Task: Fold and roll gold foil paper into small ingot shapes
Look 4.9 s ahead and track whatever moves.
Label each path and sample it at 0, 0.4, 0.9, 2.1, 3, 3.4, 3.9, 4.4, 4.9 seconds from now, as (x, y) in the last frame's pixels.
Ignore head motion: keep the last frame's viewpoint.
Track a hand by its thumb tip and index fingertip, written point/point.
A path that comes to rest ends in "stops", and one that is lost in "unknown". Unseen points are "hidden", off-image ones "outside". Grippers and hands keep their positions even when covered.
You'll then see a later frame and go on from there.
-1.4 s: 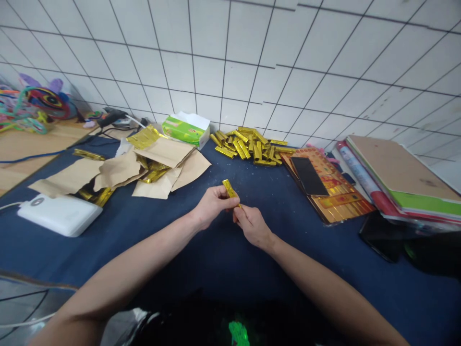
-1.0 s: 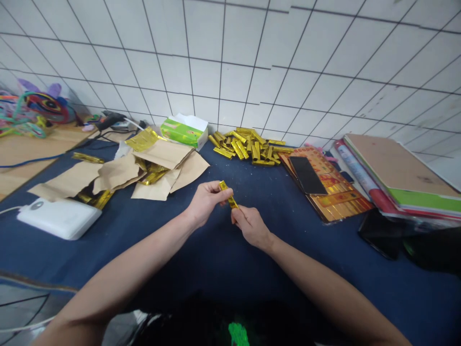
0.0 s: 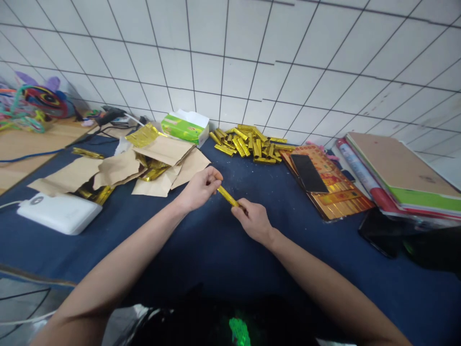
folded gold foil paper strip: (228, 196) (231, 196) (229, 197) (238, 221) (227, 197) (229, 196) (232, 194) (236, 204) (231, 198)
left hand: (224, 183)/(223, 182) (230, 185)/(226, 190) (229, 182)/(219, 194) (237, 193)/(229, 206) (225, 179)/(219, 194) (220, 187)/(224, 187) (227, 192)/(232, 191) (233, 202)/(235, 209) (227, 191)/(225, 200)

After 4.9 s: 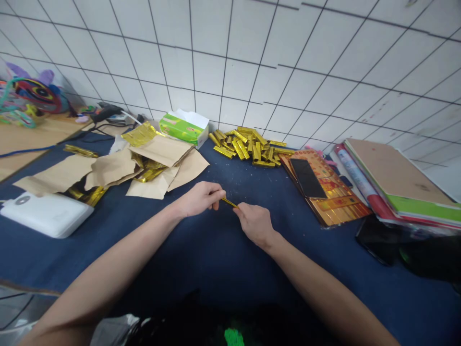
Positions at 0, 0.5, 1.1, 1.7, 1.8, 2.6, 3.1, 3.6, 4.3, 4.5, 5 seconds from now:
folded gold foil paper strip: (229, 202) (231, 203) (229, 201) (235, 208) (234, 209) (229, 200) (236, 209) (229, 203) (231, 201) (231, 205) (229, 201)
left hand: (225, 195)/(223, 204) (232, 204)/(235, 209) (226, 191)/(219, 201) (228, 204)/(226, 211) (230, 206)/(229, 213) (224, 191)/(219, 198) (233, 205)/(230, 212) (227, 195)/(223, 202) (233, 202)/(229, 206) (235, 205)/(227, 212) (227, 189)/(220, 202)

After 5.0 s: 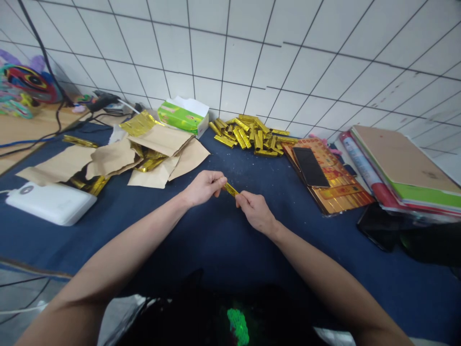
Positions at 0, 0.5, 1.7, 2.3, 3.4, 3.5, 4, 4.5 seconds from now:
left hand: (228, 178)/(222, 190) (228, 176)/(219, 190) (226, 180)/(225, 176) (233, 192)/(231, 191) (234, 195)/(237, 191) (234, 191)/(235, 191) (225, 178)/(227, 177) (227, 179)/(228, 179)
right hand: (236, 195)/(240, 209) (232, 199)/(239, 206) (239, 192)/(240, 197) (239, 191)/(241, 200) (239, 192)/(239, 193) (240, 190)/(240, 192) (245, 185)/(249, 182) (245, 188)/(248, 183)

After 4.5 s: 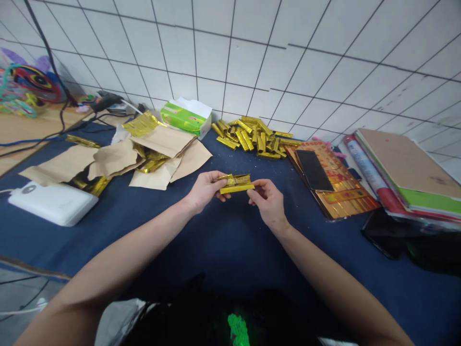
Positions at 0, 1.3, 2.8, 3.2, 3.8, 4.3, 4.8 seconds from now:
folded gold foil paper strip: (236, 184) (240, 188) (239, 190) (239, 191) (240, 190) (241, 193) (241, 194)
left hand: (230, 182)/(231, 181) (231, 192)/(238, 184) (233, 189)/(240, 188) (231, 189)/(238, 188) (230, 187)/(237, 184) (233, 190)/(241, 185) (234, 190)/(241, 185)
right hand: (247, 191)/(250, 186) (249, 188)/(247, 191) (249, 192)/(240, 186) (248, 194)/(240, 184) (248, 189)/(244, 196) (250, 187)/(247, 193) (248, 189)/(251, 191)

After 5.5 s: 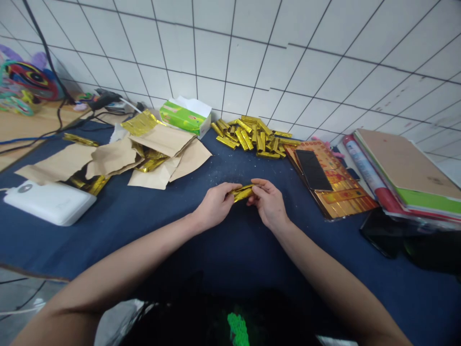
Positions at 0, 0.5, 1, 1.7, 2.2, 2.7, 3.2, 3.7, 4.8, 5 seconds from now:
right hand: (252, 187)/(253, 182) (248, 192)/(249, 179) (248, 194)/(244, 191) (247, 195)/(243, 194) (247, 194)/(243, 194) (246, 195)/(250, 185) (254, 187)/(260, 182) (256, 184)/(251, 180) (250, 185)/(246, 187) (247, 189)/(244, 190)

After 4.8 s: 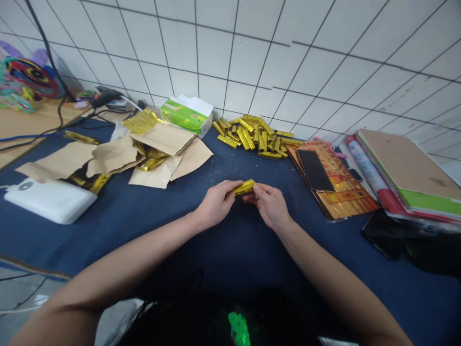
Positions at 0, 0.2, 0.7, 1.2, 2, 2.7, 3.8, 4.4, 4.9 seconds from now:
folded gold foil paper strip: (244, 187) (243, 189) (245, 191) (244, 192) (245, 200) stops
left hand: (232, 192)/(244, 183) (233, 192)/(245, 184) (235, 196)/(250, 189) (235, 194)/(247, 188) (239, 199)/(250, 193) (240, 197)/(248, 191) (240, 197)/(249, 194) (243, 198)/(249, 191) (241, 195)/(248, 190)
right hand: (252, 185)/(248, 187) (248, 189)/(245, 190) (249, 191)/(250, 192) (249, 189)/(247, 192) (243, 195)/(242, 196) (248, 192)/(244, 194) (244, 197)/(245, 200) (249, 192)/(247, 197) (247, 194)/(245, 200)

